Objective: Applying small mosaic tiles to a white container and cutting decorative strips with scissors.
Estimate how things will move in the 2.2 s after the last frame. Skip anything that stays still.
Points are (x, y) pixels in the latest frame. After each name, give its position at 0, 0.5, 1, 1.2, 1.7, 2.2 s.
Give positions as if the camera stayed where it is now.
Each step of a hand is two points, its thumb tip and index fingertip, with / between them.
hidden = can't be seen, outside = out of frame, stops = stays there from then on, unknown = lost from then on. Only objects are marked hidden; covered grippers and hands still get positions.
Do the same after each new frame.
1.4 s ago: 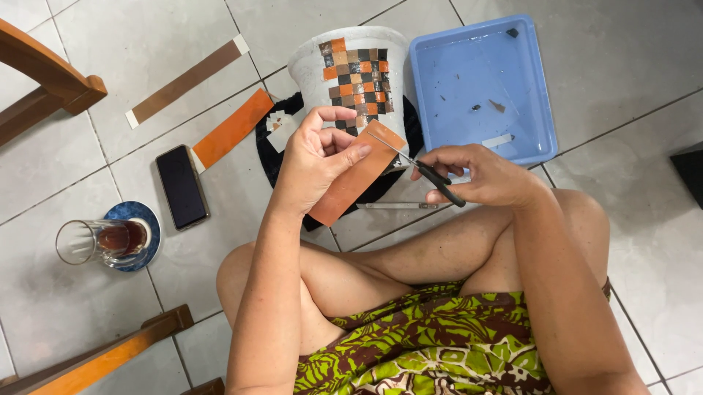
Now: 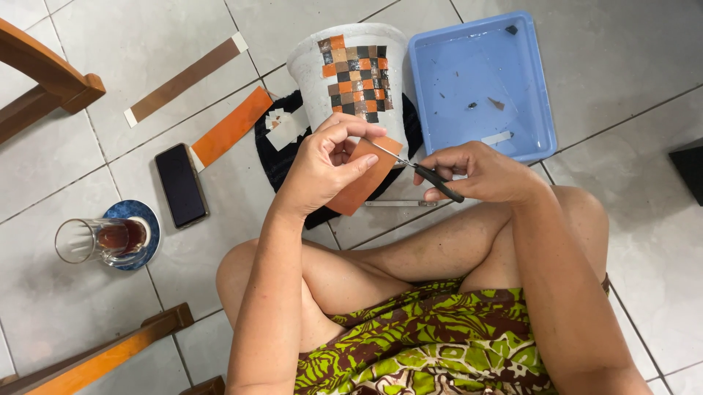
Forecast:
dark-handled scissors: (418, 169) (428, 172) (346, 199) (345, 203) (354, 209) (354, 209)
wide pale orange strip: (362, 179) (282, 181) (268, 172) (268, 172) (268, 172) hidden
small narrow orange piece: hidden (298, 135) (313, 124) (319, 129) (409, 150) hidden
left hand: (374, 158)/(380, 133) (299, 151)/(294, 125) (302, 125)/(293, 106) (310, 125)/(312, 105) (395, 156)/(394, 121) (297, 118)/(293, 102)
right hand: (425, 205)/(415, 186) (425, 201)/(417, 182) (368, 214)/(351, 202) (355, 228)/(352, 220) (406, 147)/(413, 131) (454, 118)/(457, 119)

